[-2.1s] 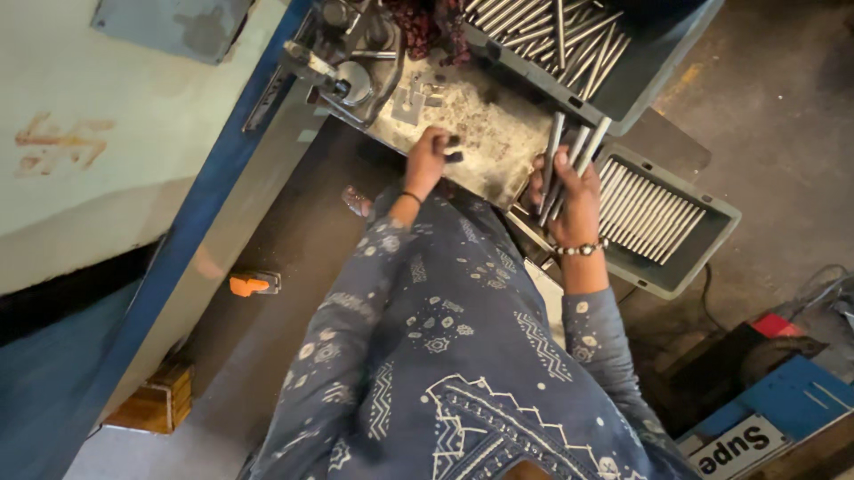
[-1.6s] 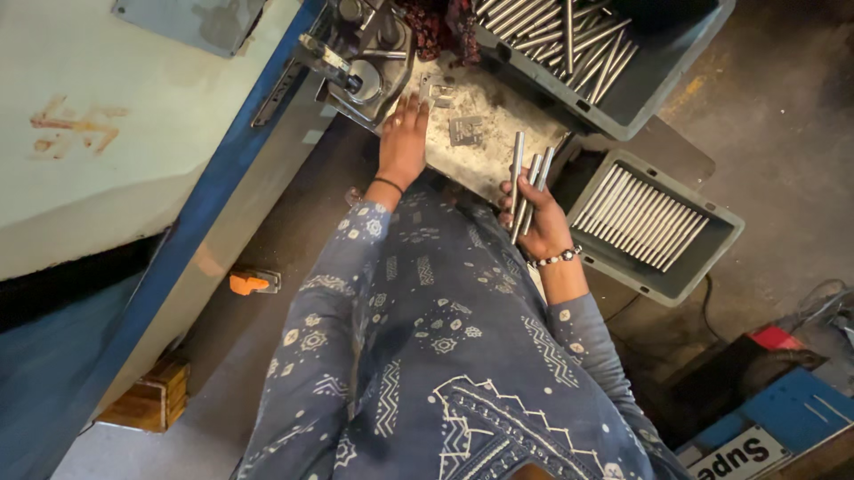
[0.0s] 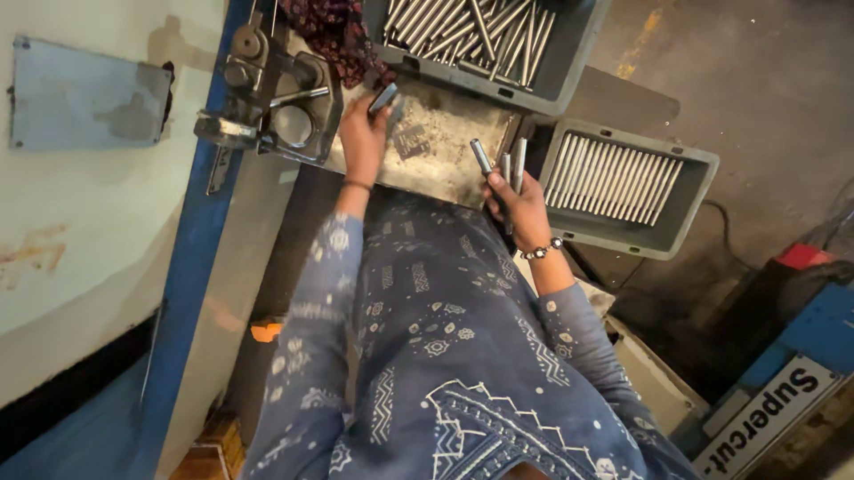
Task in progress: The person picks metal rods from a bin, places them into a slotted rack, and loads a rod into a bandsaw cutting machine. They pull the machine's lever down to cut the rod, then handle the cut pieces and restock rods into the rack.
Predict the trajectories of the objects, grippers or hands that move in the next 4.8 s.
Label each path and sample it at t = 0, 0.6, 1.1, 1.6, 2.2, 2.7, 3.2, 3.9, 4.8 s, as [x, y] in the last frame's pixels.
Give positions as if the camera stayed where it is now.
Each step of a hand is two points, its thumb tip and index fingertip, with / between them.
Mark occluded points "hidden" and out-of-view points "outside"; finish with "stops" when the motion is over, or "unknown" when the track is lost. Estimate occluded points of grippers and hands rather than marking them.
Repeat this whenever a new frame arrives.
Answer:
bunch of steel rods: [503, 180] [508, 180] [524, 179] [521, 152] [523, 172] [509, 168] [657, 208] [593, 171] hidden
thick dark metal snap gauge: [383, 99] [467, 175] [460, 158] [469, 163] [483, 171] [484, 176] [392, 168] [410, 111] [403, 111]
left hand: [391, 100]/[386, 88] [470, 152]/[481, 158] [457, 142]/[468, 145] [464, 149]/[478, 148] [485, 155]/[492, 160] [484, 159]/[492, 163] [388, 140]/[388, 143] [404, 120]/[392, 86] [349, 143]/[335, 129]
right hand: [493, 177]/[492, 176] [501, 175]/[495, 183] [515, 181]/[499, 178] [513, 161]/[518, 164] [516, 175]/[517, 174] [487, 189]/[498, 177] [641, 199]/[629, 218] [588, 157]/[599, 169] [517, 31]/[532, 13]

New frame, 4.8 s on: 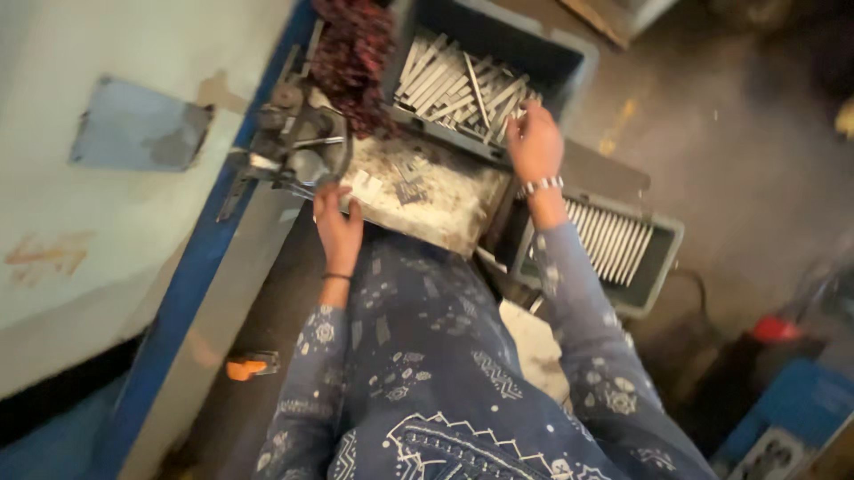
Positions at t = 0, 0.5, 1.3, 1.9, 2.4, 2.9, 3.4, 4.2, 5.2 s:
steel rod: hidden hidden [84, 425] outside [38, 392] [4, 384] outside outside outside
blue sliding machine door with steel handle: [60, 447] [60, 447] [60, 447] outside outside outside outside outside outside
left hand: [356, 193]/[345, 179] [256, 283]/[246, 278] outside outside outside outside outside outside outside
right hand: [510, 114]/[524, 102] [495, 58]/[514, 61] [9, 429]/[11, 427] outside outside outside outside outside outside

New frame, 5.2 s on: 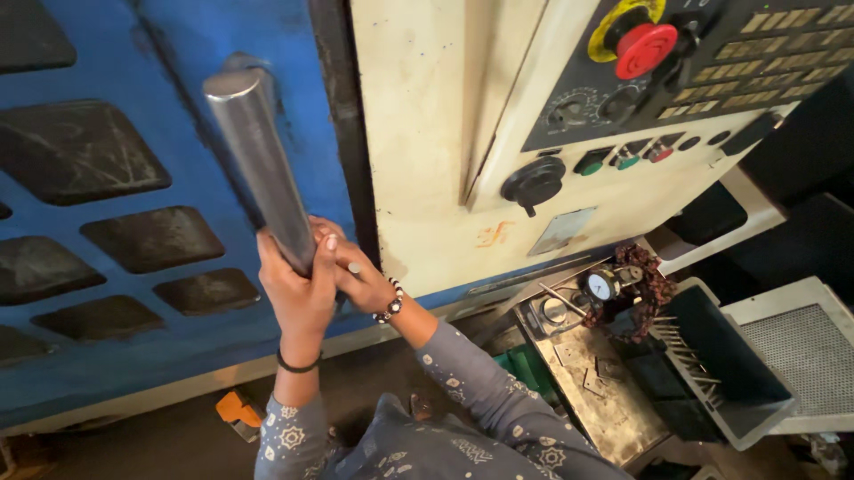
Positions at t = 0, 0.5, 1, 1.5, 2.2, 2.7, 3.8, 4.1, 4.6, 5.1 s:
steel rod: [350, 273] [350, 277] [344, 282] [331, 286] [315, 288] [312, 298] [390, 223] [403, 213] [374, 154] [351, 108]
blue sliding machine door with steel handle: [140, 200] [138, 201] [143, 199] [179, 199] [66, 211] [1, 251] [97, 175] [148, 158] [147, 183] [156, 191]
left hand: [331, 236]/[299, 227] [330, 234]/[301, 222] [321, 242]/[291, 231] [306, 243]/[267, 234] [283, 238]/[239, 227] [271, 249]/[243, 242] [275, 238]/[240, 237] [282, 230]/[261, 230] [263, 234]/[251, 240] [251, 238]/[248, 241]
right hand: [324, 269]/[299, 237] [326, 269]/[300, 235] [320, 273]/[300, 240] [307, 277]/[277, 251] [277, 278]/[257, 257] [272, 271]/[265, 259] [379, 192]/[373, 204] [394, 170]/[382, 192] [298, 99]/[287, 111] [363, 84]/[342, 99]

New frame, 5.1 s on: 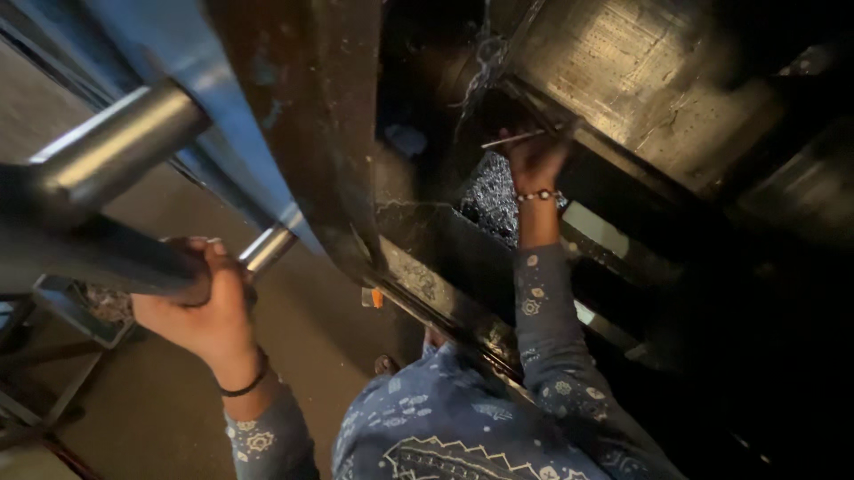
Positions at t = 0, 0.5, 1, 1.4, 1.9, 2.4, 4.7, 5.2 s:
steel rod: [544, 128] [498, 96] [496, 95] [499, 96] [495, 95] [493, 98] hidden hidden
machined steel rod: [510, 139] [483, 131] [488, 133] [493, 135] [485, 141] [479, 156] hidden outside
blue sliding machine door with steel handle: [173, 120] [165, 143] [147, 161] [115, 268] [133, 277] [158, 168] hidden hidden
left hand: [215, 242]/[203, 247] [206, 247]/[194, 243] [206, 255]/[165, 256] [200, 276]/[148, 269] [206, 262]/[165, 261] [199, 252]/[168, 258] unknown
right hand: [586, 113]/[544, 110] [541, 76]/[503, 76] [485, 112]/[518, 101] [474, 123]/[524, 104] [454, 135]/[522, 105] [455, 135]/[513, 111] unknown

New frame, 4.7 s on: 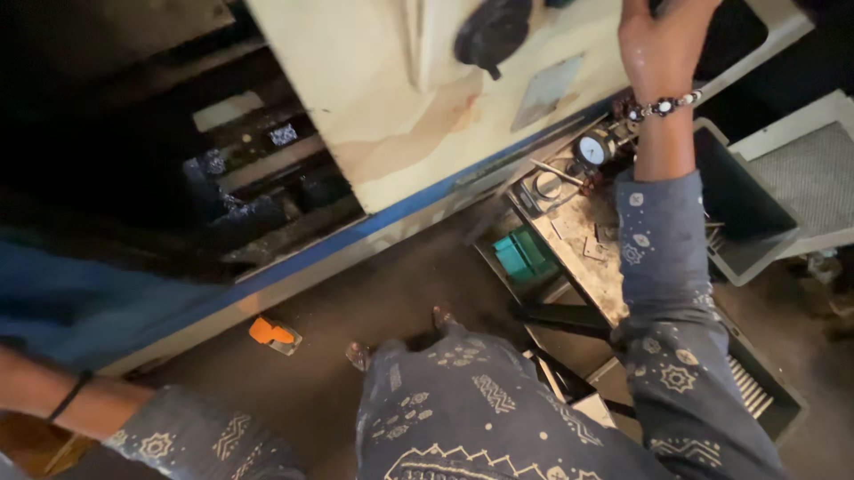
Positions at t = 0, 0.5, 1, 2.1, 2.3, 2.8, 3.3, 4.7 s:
machined steel rod: hidden [552, 204] [560, 186] [558, 188] [557, 187] [558, 185] hidden hidden

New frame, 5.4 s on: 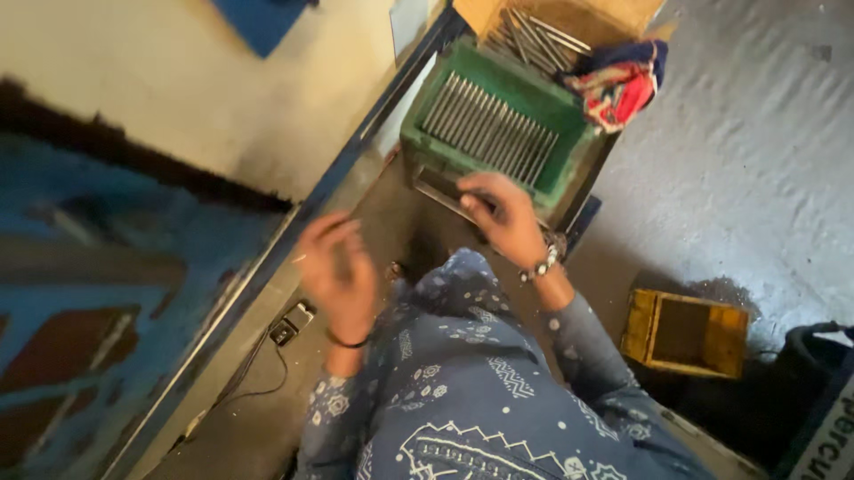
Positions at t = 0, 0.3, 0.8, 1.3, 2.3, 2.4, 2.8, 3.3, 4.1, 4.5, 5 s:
rusty blue sliding machine door with steel handle: [100, 307] [100, 307] [133, 321] [29, 301] outside outside outside outside outside outside outside
steel rod: hidden hidden hidden [490, 59] [70, 240] [59, 240] outside hidden hidden hidden hidden
left hand: [351, 242]/[353, 230] [189, 254]/[184, 258] [102, 314]/[75, 358] [107, 286]/[120, 322] outside outside outside outside outside outside outside
right hand: [468, 201]/[467, 186] [512, 39]/[515, 34] [504, 39]/[504, 45] [479, 90]/[469, 83] [48, 237]/[18, 182] [37, 232]/[12, 189] outside outside outside outside outside

